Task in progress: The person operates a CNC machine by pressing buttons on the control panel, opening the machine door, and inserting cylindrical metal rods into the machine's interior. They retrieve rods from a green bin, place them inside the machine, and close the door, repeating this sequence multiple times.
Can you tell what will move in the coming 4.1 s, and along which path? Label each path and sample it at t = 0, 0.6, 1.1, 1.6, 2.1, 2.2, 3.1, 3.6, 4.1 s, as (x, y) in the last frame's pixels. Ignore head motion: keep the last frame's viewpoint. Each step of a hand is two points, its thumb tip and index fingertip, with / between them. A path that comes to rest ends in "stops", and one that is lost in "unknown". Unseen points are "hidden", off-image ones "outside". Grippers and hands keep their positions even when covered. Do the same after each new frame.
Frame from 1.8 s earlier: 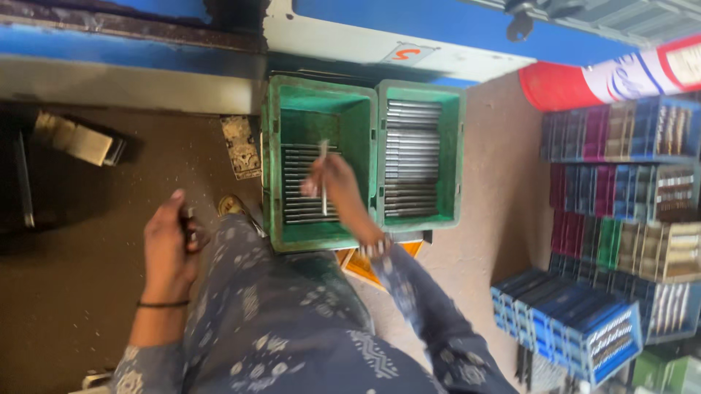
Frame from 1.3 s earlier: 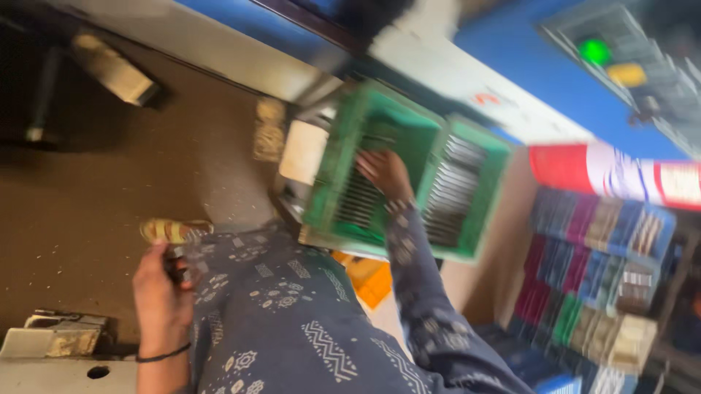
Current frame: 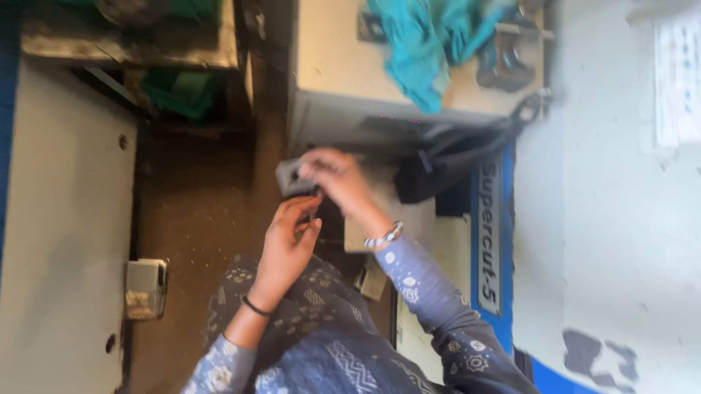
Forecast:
small metal gauge block: (295, 177) (398, 64) (376, 55) hidden hidden hidden hidden hidden hidden
left hand: (313, 226)/(313, 208) outside outside outside outside outside outside outside outside
right hand: (309, 169)/(307, 162) (404, 75)/(417, 68) outside outside outside outside outside outside outside

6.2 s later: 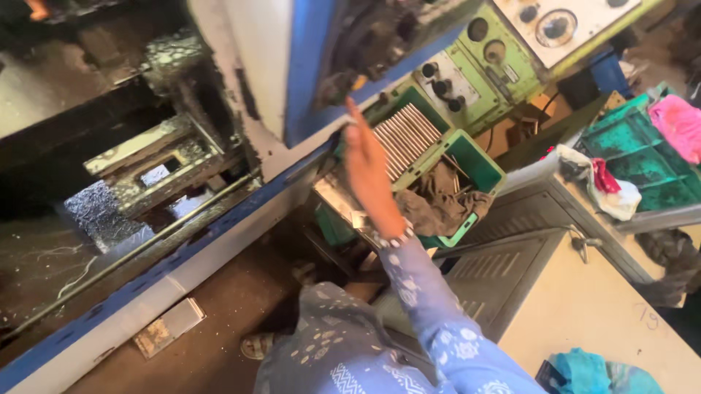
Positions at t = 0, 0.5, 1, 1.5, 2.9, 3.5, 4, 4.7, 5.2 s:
machined steel rod: hidden (429, 192) (429, 171) (413, 178) (404, 208) (399, 216) (417, 218) (401, 124) (410, 124)
small metal gauge block: (358, 219) (358, 219) (358, 219) (358, 219) (383, 219) (386, 221) (376, 229) (372, 213) (369, 200)
right hand: (345, 131)/(347, 102) (414, 203)/(409, 202) (415, 188)/(412, 192) (403, 196)/(399, 200) (398, 223)/(392, 219) (392, 229)/(387, 230) (392, 232)/(394, 236) (395, 132)/(395, 122) (368, 199)/(367, 195)

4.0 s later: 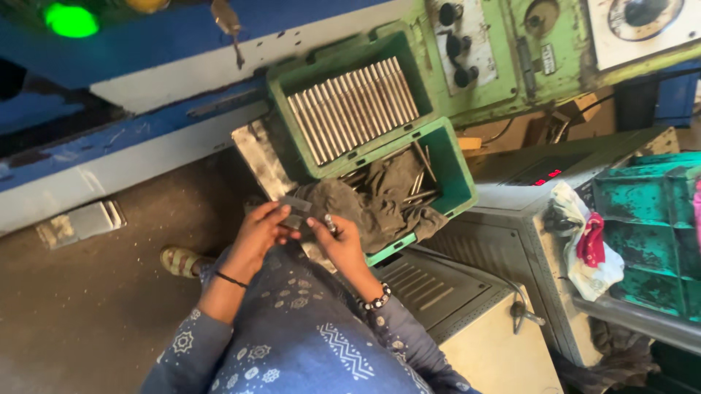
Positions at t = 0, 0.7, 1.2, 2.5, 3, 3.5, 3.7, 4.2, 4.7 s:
machined steel rod: (331, 225) (369, 84) (369, 91) hidden hidden hidden hidden hidden hidden
small metal gauge block: (294, 211) (289, 193) (285, 177) hidden hidden hidden hidden hidden hidden
left hand: (286, 208)/(292, 209) (257, 212)/(263, 206) (169, 239)/(180, 229) outside outside outside outside outside outside
right hand: (311, 222)/(312, 227) (366, 90)/(371, 76) (284, 175)/(285, 170) outside outside outside outside outside outside

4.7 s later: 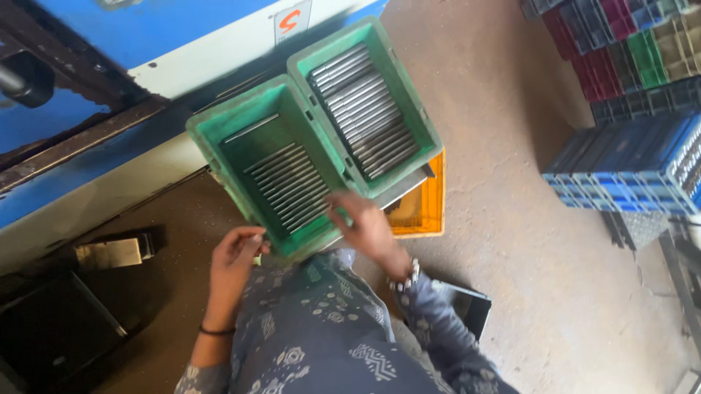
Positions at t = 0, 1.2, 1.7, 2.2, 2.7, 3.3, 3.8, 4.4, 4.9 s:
dull steel rod: hidden (356, 89) (285, 227) (49, 233) (13, 100) (26, 109) (38, 125) (28, 127) (32, 121)
left hand: (256, 239)/(262, 233) (243, 239)/(243, 230) (154, 266)/(153, 254) (147, 215)/(138, 205) (95, 58)/(50, 37) (112, 68)/(83, 56) (102, 59)/(62, 32) (96, 55)/(57, 30) (96, 53)/(58, 39)
right hand: (333, 211)/(333, 197) (373, 98)/(378, 87) (300, 201)/(292, 191) (45, 182)/(19, 179) outside outside outside outside outside

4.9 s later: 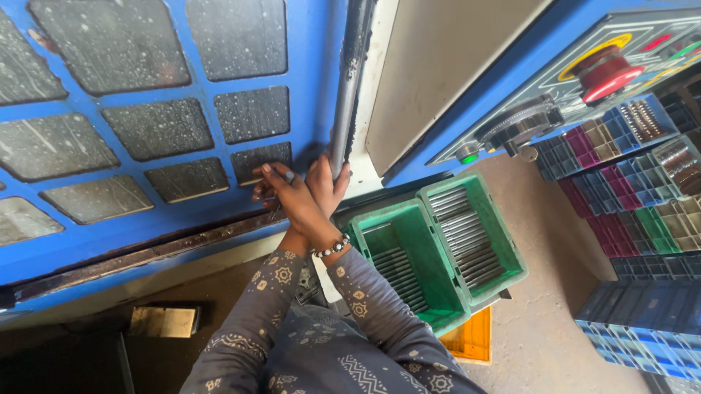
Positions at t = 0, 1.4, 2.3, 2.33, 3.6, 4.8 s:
left hand: (353, 161)/(335, 150) (353, 159)/(331, 149) (352, 157)/(332, 143) (352, 157)/(332, 144) (352, 163)/(333, 144) (357, 176)/(343, 149)

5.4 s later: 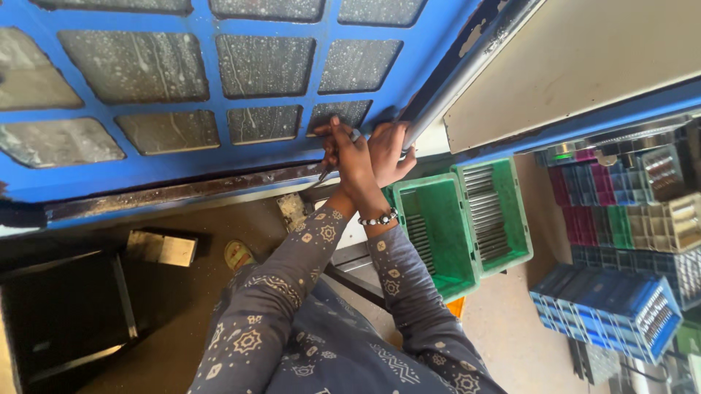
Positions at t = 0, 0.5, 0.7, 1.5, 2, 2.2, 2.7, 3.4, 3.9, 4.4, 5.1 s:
dull steel rod: (340, 156) (328, 164) (328, 164) (325, 162) (327, 168) (328, 171) (326, 164) (324, 162) stops
left hand: (413, 147)/(410, 124) (412, 136)/(404, 112) (413, 133)/(406, 113) (407, 126)/(397, 108) (411, 125)/(399, 109) (411, 128)/(399, 112) (412, 124)/(397, 104) (413, 124)/(401, 102) (411, 126)/(401, 103) (407, 127)/(398, 108) (407, 126)/(397, 107)
right hand: (334, 122)/(320, 131) (304, 139)/(295, 124) (305, 135)/(295, 132) (306, 130)/(294, 136) (303, 138)/(290, 146) (304, 139)/(290, 148) (304, 137)/(291, 145) (303, 136)/(291, 143) (302, 141)/(290, 147) (297, 141)/(283, 148) (298, 145)/(284, 149)

